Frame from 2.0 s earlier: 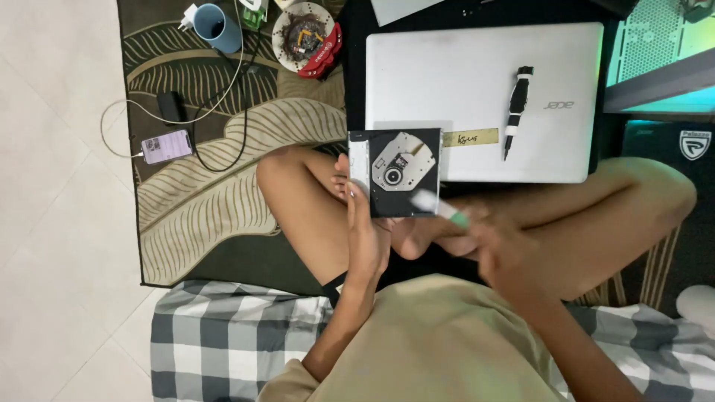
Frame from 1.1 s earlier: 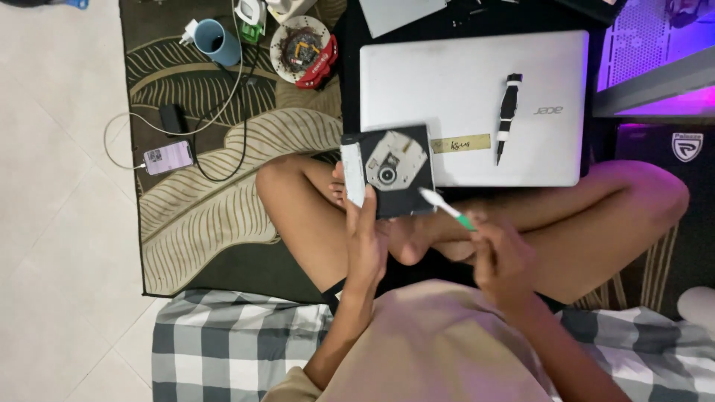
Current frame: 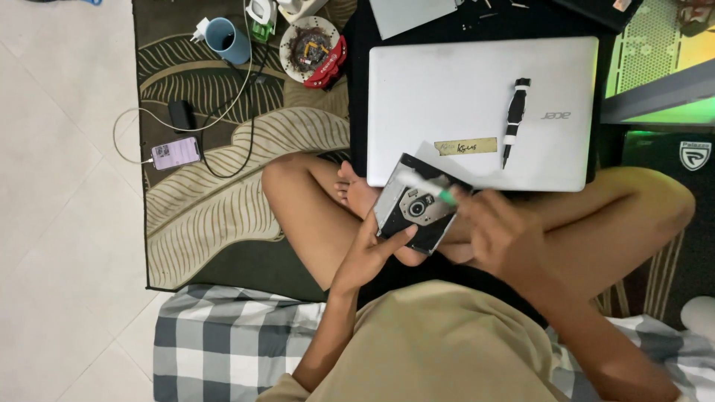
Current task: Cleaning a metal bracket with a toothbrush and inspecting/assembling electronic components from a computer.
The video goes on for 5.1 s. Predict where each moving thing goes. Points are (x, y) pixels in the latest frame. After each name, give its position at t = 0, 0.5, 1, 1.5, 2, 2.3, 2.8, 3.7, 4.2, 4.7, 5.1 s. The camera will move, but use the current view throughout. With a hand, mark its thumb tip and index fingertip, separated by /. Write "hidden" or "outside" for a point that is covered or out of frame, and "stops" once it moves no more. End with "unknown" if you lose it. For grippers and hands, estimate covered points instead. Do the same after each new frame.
black and silver optical drive: (421, 204) (406, 234) (413, 247) (405, 196) (424, 179) (404, 168) (400, 156) (358, 244) (327, 261) (216, 295) outside
green and white toothbrush: (445, 195) (453, 194) (476, 204) (485, 207) (425, 230) (456, 204) (475, 205) (514, 248) (647, 345) outside outside
left hand: (414, 228)/(404, 186) (388, 226)/(388, 199) (406, 240)/(405, 211) (344, 188)/(378, 164) (370, 182)/(400, 165) (357, 177)/(382, 152) (372, 184)/(364, 176) (350, 243)/(345, 217) (317, 271)/(310, 241) (205, 313)/(204, 296) outside
right hand: (481, 223)/(458, 208) (467, 202)/(452, 187) (486, 214)/(476, 197) (507, 220)/(494, 198) (470, 241)/(431, 226) (486, 237)/(470, 211) (492, 224)/(488, 212) (516, 263)/(514, 242) (631, 342)/(646, 315) outside unknown

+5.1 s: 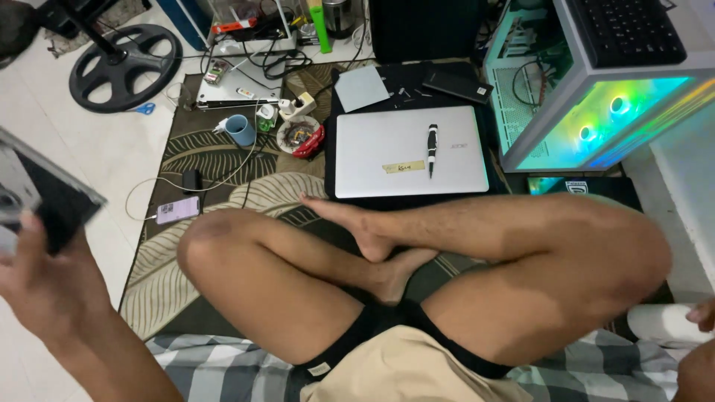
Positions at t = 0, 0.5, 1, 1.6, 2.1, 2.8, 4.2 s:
black and silver optical drive: (39, 195) (107, 84) (159, 94) (339, 64) (353, 51) (352, 49) (363, 23)
green and white toothbrush: (631, 259) (696, 288) (554, 160) (440, 110) (425, 101) (431, 110) (431, 110)
gray metal cover plate: (361, 88) (361, 88) (361, 88) (361, 88) (361, 88) (360, 80) (374, 206)
left hand: (28, 217)/outside (84, 117)/(91, 96) (157, 136)/(140, 118) (358, 138)/(342, 132) (374, 135)/(356, 129) (371, 131)/(366, 121) (338, 178)/(390, 179)

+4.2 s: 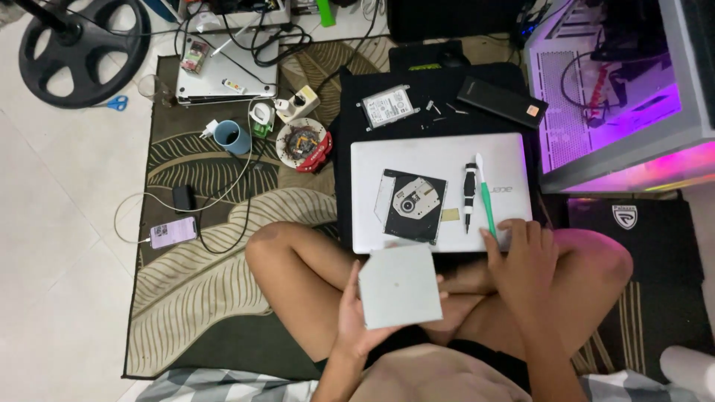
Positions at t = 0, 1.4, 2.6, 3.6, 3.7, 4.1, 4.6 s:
green and white toothbrush: (486, 199) (424, 256) (446, 259) (439, 247) (439, 234) (413, 290) (447, 236)
gray metal cover plate: (399, 287) (420, 232) (378, 214) (406, 248) (407, 244) (392, 238) (393, 229)
left hand: (356, 261)/(419, 258) (375, 215)/(427, 201) (329, 210)/(361, 178) (355, 215)/(421, 204) (366, 212)/(419, 201) (367, 218)/(403, 200) (357, 221)/(374, 207)
right hand: (485, 234)/(504, 230) (462, 294)/(443, 266) (474, 289)/(467, 268) (469, 269)/(456, 255) (476, 260)/(466, 249) (459, 298)/(437, 284) (480, 271)/(469, 251)

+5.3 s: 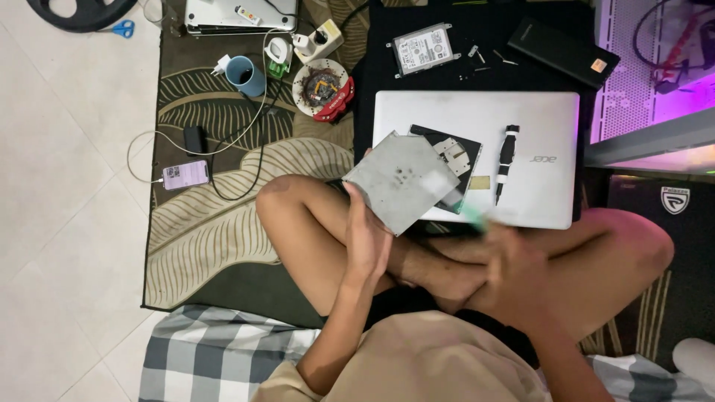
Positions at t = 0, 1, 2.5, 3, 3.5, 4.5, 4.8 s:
black and silver optical drive: (456, 156) (456, 156) (465, 179) (484, 199) (468, 191) (444, 246) (454, 240)
green and white toothbrush: (469, 212) (578, 165) (529, 146) stops
gray metal cover plate: (401, 182) (351, 202) (508, 274) (507, 275) (509, 269) (524, 245) (506, 220)
left hand: (341, 176)/(372, 155) (300, 202)/(321, 179) (433, 200)/(390, 157) (455, 210)/(414, 161) (434, 197)/(402, 155) (407, 194)/(438, 167) (433, 191)/(475, 158)
right hand: (491, 254)/(486, 230) (590, 195)/(588, 198) (525, 287)/(511, 262) (528, 289)/(513, 263) (529, 285)/(517, 256) (536, 271)/(586, 209) (529, 232)/(564, 171)

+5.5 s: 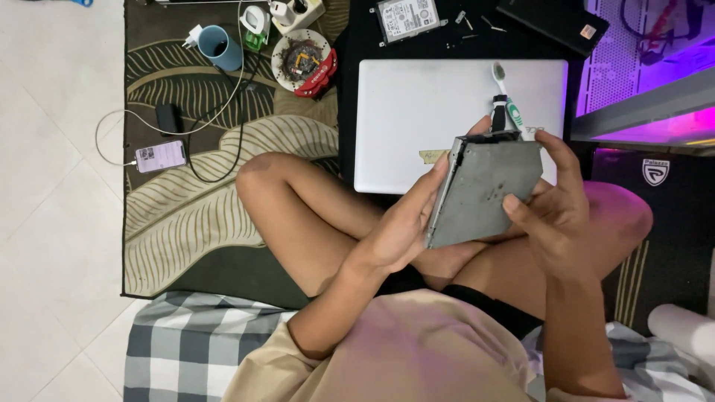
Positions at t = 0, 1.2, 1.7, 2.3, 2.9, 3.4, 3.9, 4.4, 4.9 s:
black and silver optical drive: (460, 173) (419, 204) (421, 222) (431, 229) (444, 236) (458, 247) (442, 199) (437, 210) (431, 211)
gray metal cover plate: (488, 191) (429, 235) (439, 242) (442, 244) (452, 250) (460, 256) (445, 200) (436, 212) (431, 213)
left hand: (445, 157)/(484, 135) (395, 232)/(402, 202) (409, 235)/(423, 216) (426, 242)/(429, 227) (441, 251)/(440, 232) (457, 260)/(449, 241) (433, 223)/(418, 196) (416, 201)/(403, 165) (419, 204)/(400, 163)
right hand: (509, 200)/(540, 136) (498, 247)/(501, 243) (512, 257)/(506, 240) (502, 254)/(492, 234) (504, 259)/(505, 249) (505, 266)/(500, 245) (482, 224)/(498, 218) (473, 215)/(462, 212) (461, 227)/(455, 216)

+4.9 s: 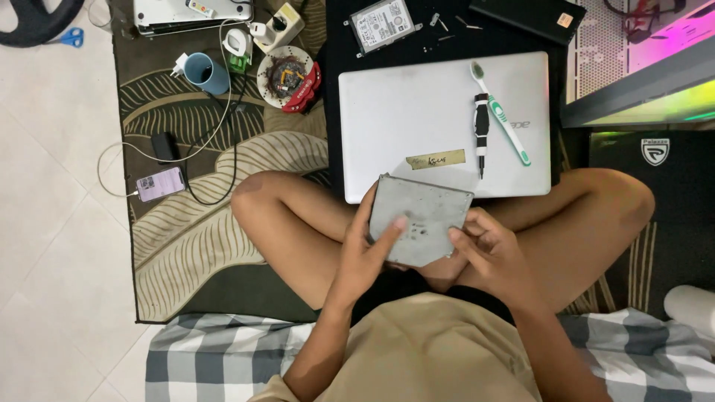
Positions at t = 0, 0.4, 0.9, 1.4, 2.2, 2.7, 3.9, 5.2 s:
black and silver optical drive: (419, 219) (410, 225) (425, 214) (395, 150) (400, 137) (401, 141) (403, 132) (399, 131)
gray metal cover plate: (419, 221) (410, 226) (425, 216) (395, 151) (401, 137) (402, 141) (404, 132) (399, 131)
left hand: (404, 215)/(383, 174) (412, 229)/(377, 180) (417, 214)/(388, 166) (382, 143)/(370, 116) (408, 133)/(375, 101) (408, 138)/(379, 110) (402, 121)/(379, 93) (421, 46)/(425, 37)
right hand: (451, 232)/(444, 222) (444, 239)/(431, 225) (460, 241)/(449, 231) (532, 214)/(517, 209) (522, 210)/(522, 209) (505, 228)/(502, 223) (468, 153)/(479, 132) (470, 139)/(469, 119)

